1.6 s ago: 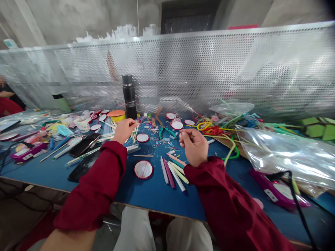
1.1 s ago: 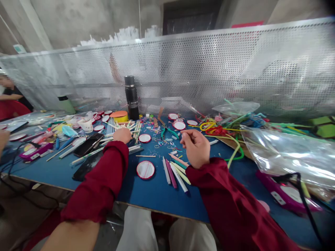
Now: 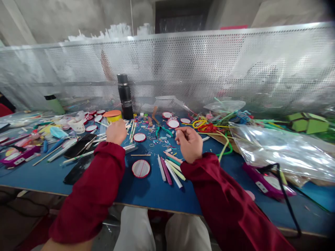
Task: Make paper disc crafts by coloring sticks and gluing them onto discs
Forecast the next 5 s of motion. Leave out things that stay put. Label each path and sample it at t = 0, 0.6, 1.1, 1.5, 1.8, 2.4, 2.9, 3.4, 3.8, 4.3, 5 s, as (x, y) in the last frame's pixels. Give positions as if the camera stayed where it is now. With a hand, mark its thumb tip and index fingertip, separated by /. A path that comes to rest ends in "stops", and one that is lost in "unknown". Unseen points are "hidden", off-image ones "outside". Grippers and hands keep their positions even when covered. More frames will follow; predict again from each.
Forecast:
white marker with purple end: (174, 176) (174, 176) (172, 173) (174, 168) (189, 139) (180, 138) (174, 139) stops
short wooden craft stick: hidden (151, 131) (148, 127) (147, 125) (153, 127) (156, 135) (159, 136) stops
left hand: (123, 127)/(125, 126) (153, 128)/(149, 136) (152, 125)/(143, 134) (149, 121)/(149, 130) (155, 129)/(157, 130) (161, 135)/(158, 136) (166, 140)/(164, 137) (169, 139)/(163, 143) stops
right hand: (178, 130)/(176, 132) (172, 135)/(170, 136) (174, 174)/(176, 172) (179, 172)/(174, 156) (190, 140)/(180, 133) (176, 132)/(171, 129) (169, 136)/(167, 133) (169, 136)/(167, 134) (168, 135)/(166, 134) stops

